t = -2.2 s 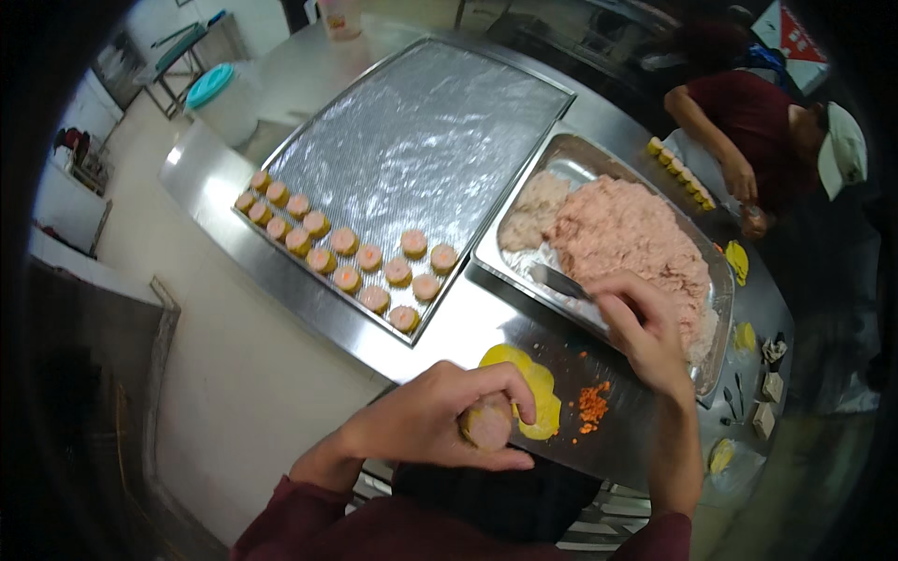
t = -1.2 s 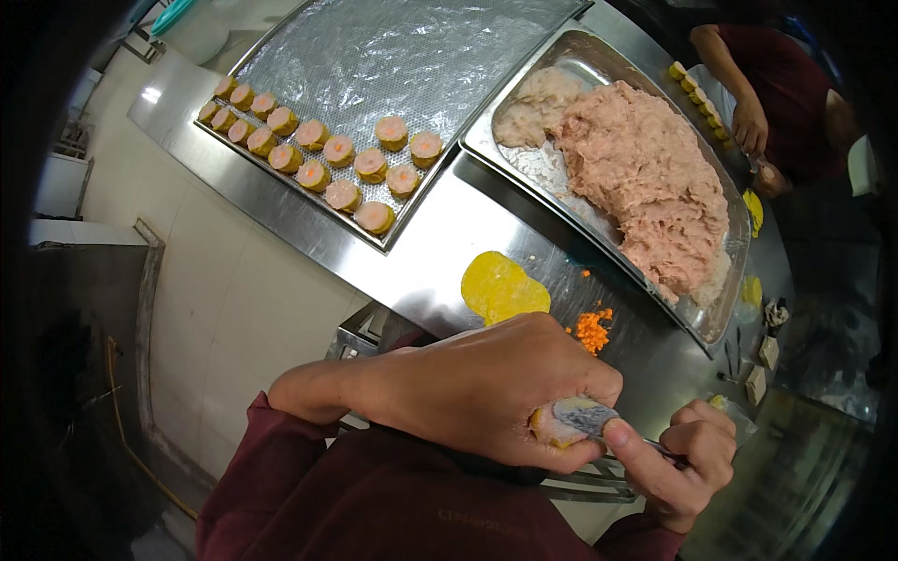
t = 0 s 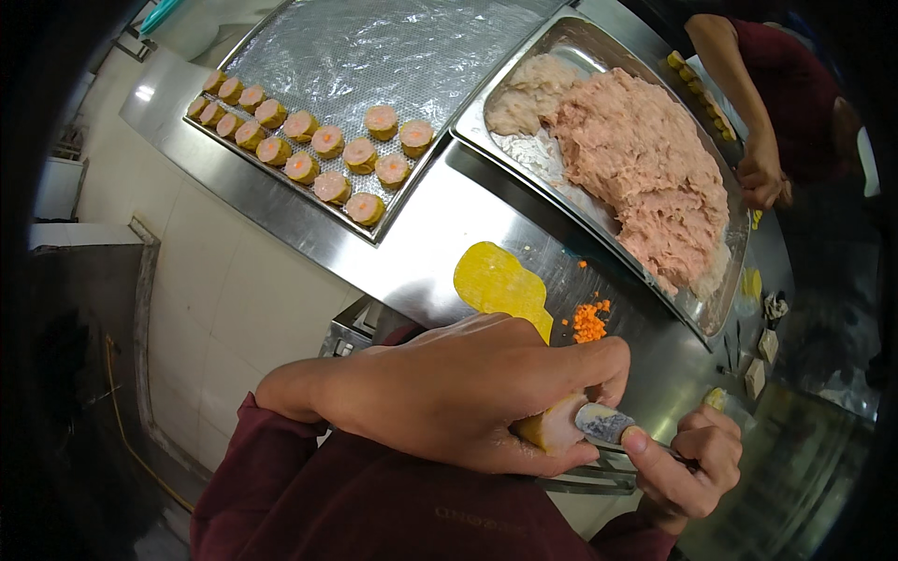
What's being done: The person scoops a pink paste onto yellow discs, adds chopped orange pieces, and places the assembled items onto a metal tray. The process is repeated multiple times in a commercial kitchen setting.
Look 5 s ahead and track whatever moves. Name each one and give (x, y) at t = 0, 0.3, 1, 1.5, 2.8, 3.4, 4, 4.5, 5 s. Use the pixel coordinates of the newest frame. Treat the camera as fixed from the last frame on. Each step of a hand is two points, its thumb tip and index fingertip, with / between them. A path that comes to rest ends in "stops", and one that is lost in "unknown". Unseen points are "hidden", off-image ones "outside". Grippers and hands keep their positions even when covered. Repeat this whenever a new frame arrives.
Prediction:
small metal spatula: (634, 440) (631, 435) (630, 443) (636, 377) (614, 340) (614, 340) (601, 349) (606, 353) (632, 383)
yellow-wrapped meat dumpling: (551, 425) (550, 427) (551, 427) (517, 405) (521, 373) (508, 358) (543, 346) (540, 342) (561, 351)
left hand: (577, 458)/(558, 421) (581, 455)/(565, 421) (580, 459)/(570, 422) (553, 431)/(540, 395) (552, 421)/(534, 392) (540, 403)/(524, 379) (555, 382)/(554, 360) (552, 379)/(550, 357) (578, 394)/(574, 363)
right hand: (609, 440)/(618, 446) (610, 439)/(615, 439) (614, 446)/(616, 448) (640, 397)/(637, 374) (624, 354)/(617, 340) (625, 350)/(616, 340) (612, 357)/(602, 347) (620, 358)/(604, 354) (643, 390)/(630, 379)

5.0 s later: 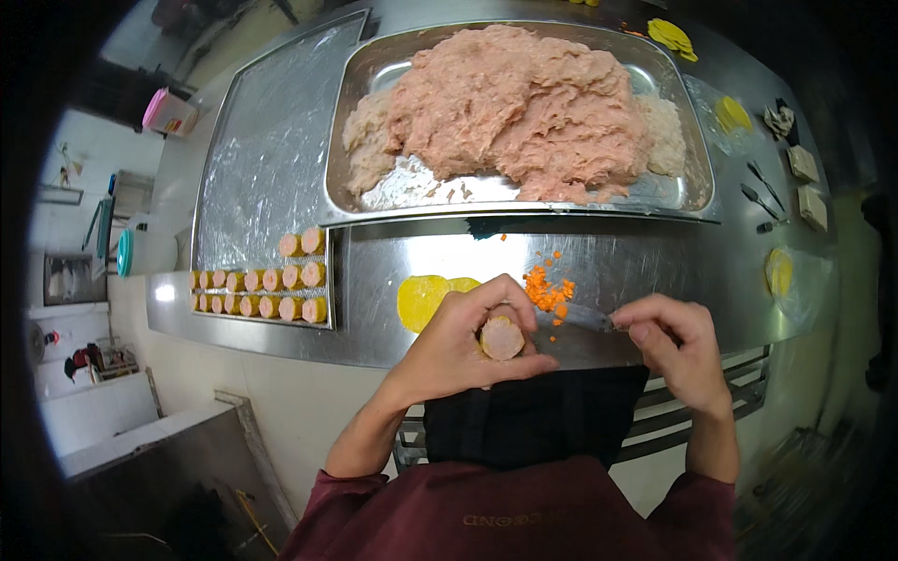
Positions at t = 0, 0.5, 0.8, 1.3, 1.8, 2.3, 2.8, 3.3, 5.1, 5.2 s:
small metal spatula: (612, 324) (606, 374) (643, 339) (602, 308) (585, 380) (600, 376) (584, 376) (610, 368) (597, 391) (595, 392)
yellow-wrapped meat dumpling: (501, 337) (532, 347) (517, 350) (491, 340) (531, 361) (532, 356) (540, 365) (510, 355) (527, 399) (525, 399)
small orange carrot piece: hidden (530, 355) (508, 351) (488, 340) (522, 356) (521, 352) (507, 355) (491, 358) (512, 397) (510, 398)
left hand: (547, 368)/(522, 341) (558, 384)/(529, 355) (547, 379)/(506, 357) (524, 366)/(489, 351) (544, 394)/(515, 359) (543, 389)/(517, 353) (551, 387)/(523, 355) (543, 396)/(513, 353) (546, 430)/(524, 388) (544, 429)/(520, 389)
right hand: (628, 325)/(609, 320) (633, 401)/(595, 368) (656, 343)/(635, 327) (626, 319)/(606, 305) (628, 399)/(572, 379) (635, 406)/(576, 375) (627, 401)/(569, 376) (640, 392)/(596, 370) (602, 403)/(563, 402) (603, 403)/(565, 400)

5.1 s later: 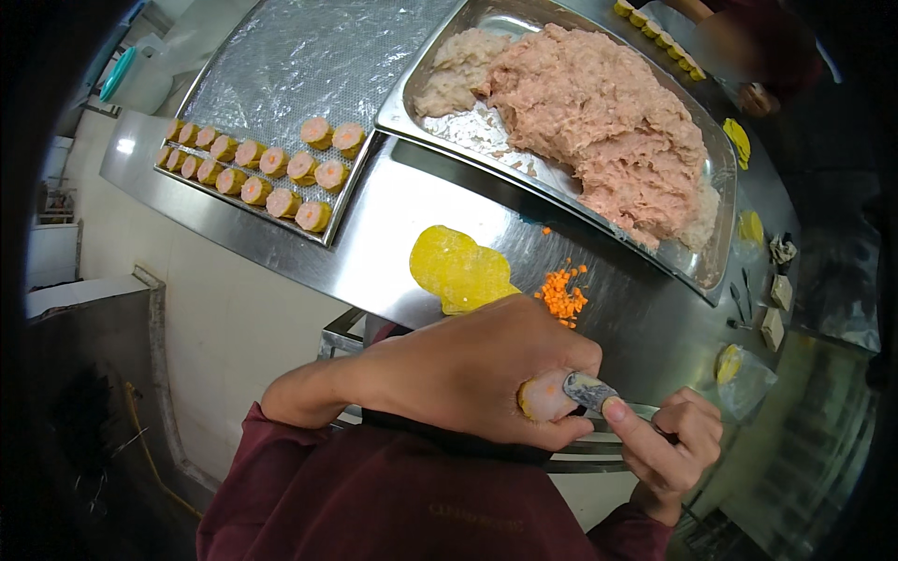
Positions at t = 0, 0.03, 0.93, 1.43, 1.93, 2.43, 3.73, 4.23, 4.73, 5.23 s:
small metal spatula: (613, 408) (612, 408) (569, 368) (592, 351) (598, 348) (605, 341) (636, 270) (691, 240) (682, 242) (673, 247)
yellow-wrapped meat dumpling: (546, 397) (544, 397) (462, 208) (289, 104) (286, 128) hidden (287, 128) stops
round yellow dumpling wrapper: (474, 273) (474, 273) (474, 273) (474, 273) (474, 273) (474, 273) (472, 277) (460, 238) (478, 265) (500, 250)
left hand: (573, 434)/(568, 389) (571, 432)/(562, 389) (464, 236)/(472, 194) (303, 120)/(306, 95) (295, 138)/(298, 124) (305, 95)/(322, 68) (469, 303)/(467, 292) (448, 215)/(464, 204) (466, 233)/(495, 227) (497, 223)/(535, 216)
right hand: (602, 419)/(595, 410) (604, 419)/(597, 409) (579, 394)/(578, 367) (604, 378)/(600, 354) (609, 368)/(603, 349) (610, 363)/(610, 343) (655, 298)/(655, 271) (703, 245)/(696, 238) (687, 245)/(674, 240) (676, 254)/(660, 242)

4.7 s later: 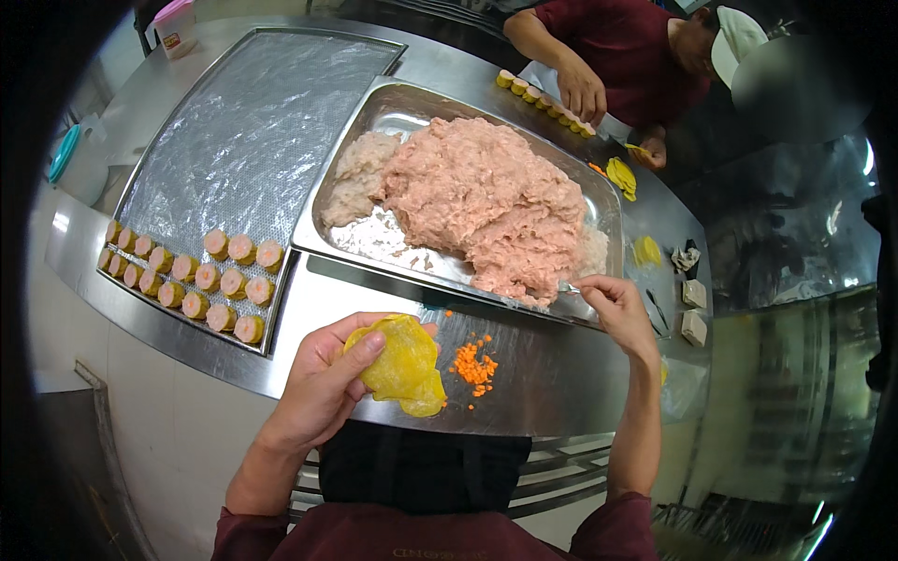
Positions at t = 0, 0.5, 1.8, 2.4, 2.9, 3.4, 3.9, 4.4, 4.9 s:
small metal spatula: (577, 289) (563, 300) (557, 356) (542, 453) (522, 471) (546, 456) (565, 458) (553, 480) (545, 480)
round yellow dumpling wrapper: (394, 356) (410, 342) (439, 343) (483, 460) (474, 475) (450, 461) (473, 467) (486, 487) (492, 486)
left hand: (379, 334)/(403, 322) (402, 323)/(434, 308) (434, 324)/(460, 308) (476, 443)/(506, 374) (495, 497)/(485, 465) (501, 497)/(457, 460) (500, 495)/(483, 462) (511, 507)/(507, 469) (515, 502)/(502, 470)
right hand: (581, 290)/(569, 289) (566, 306)/(550, 299) (562, 370)/(556, 357) (558, 465)/(533, 446) (545, 483)/(511, 466) (558, 467)/(543, 459) (552, 466)/(556, 464) (541, 479)/(544, 483) (537, 479)/(537, 487)

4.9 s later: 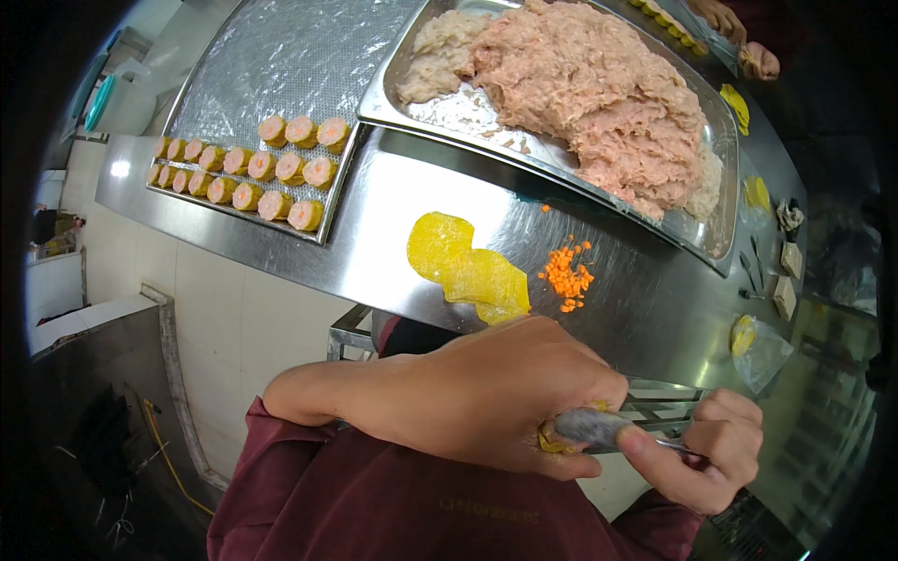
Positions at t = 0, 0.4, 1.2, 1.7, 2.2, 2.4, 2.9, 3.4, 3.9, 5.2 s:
small metal spatula: (626, 438) (643, 429) (647, 420) (647, 420) (641, 429) (628, 427) (637, 418) (638, 420) (640, 419) (523, 152)
round yellow dumpling wrapper: (565, 433) (555, 419) (553, 427) (548, 427) (546, 433) (558, 437) (554, 426) (554, 429) (546, 422) (395, 356)
left hand: (586, 459)/(584, 415) (585, 456)/(571, 423) (576, 454)/(555, 421) (573, 454)/(543, 420) (570, 466)/(551, 430) (591, 463)/(573, 419) (590, 457)/(569, 414) (587, 453)/(553, 413) (584, 452)/(559, 409) (460, 389)/(419, 358)
right hand: (616, 432)/(618, 446) (620, 430)/(628, 443) (620, 430)/(630, 435) (616, 429)/(629, 436) (613, 434)/(624, 442) (605, 432)/(612, 439) (612, 426)/(620, 431) (620, 431)/(623, 430) (622, 428)/(626, 425) (550, 171)/(537, 144)

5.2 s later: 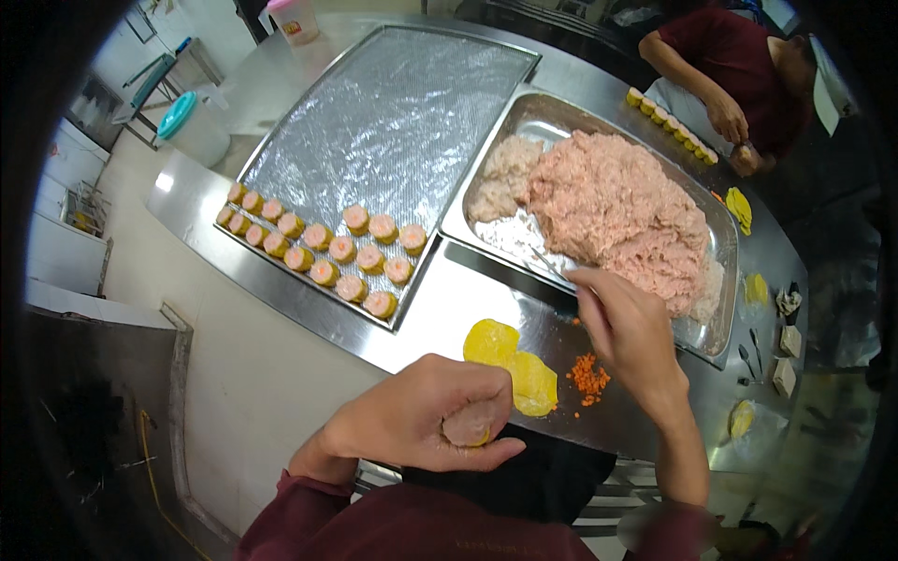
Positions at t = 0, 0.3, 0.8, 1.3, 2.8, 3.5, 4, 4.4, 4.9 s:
small metal spatula: (567, 279) (522, 219) (514, 220) (577, 425) (616, 451) (615, 431) (661, 375) (625, 451) (630, 469)
round yellow dumpling wrapper: (470, 425) (450, 430) (435, 418) (500, 398) (537, 449) (545, 442) (546, 421) (556, 443) (563, 450)
left hand: (516, 451)/(488, 427) (489, 461)/(465, 439) (473, 459)/(457, 423) (525, 437)/(504, 401) (564, 480)/(548, 446) (576, 511)/(643, 354) (590, 474)/(610, 395) (588, 467)/(573, 431) (585, 484)/(570, 446)
right hand: (585, 295)/(578, 274) (528, 224)/(526, 216) (522, 218)/(513, 227) (590, 432)/(568, 429) (614, 467)/(601, 460) (612, 443)/(603, 423) (660, 399)/(661, 375) (636, 439)/(625, 447) (614, 475)/(618, 472)

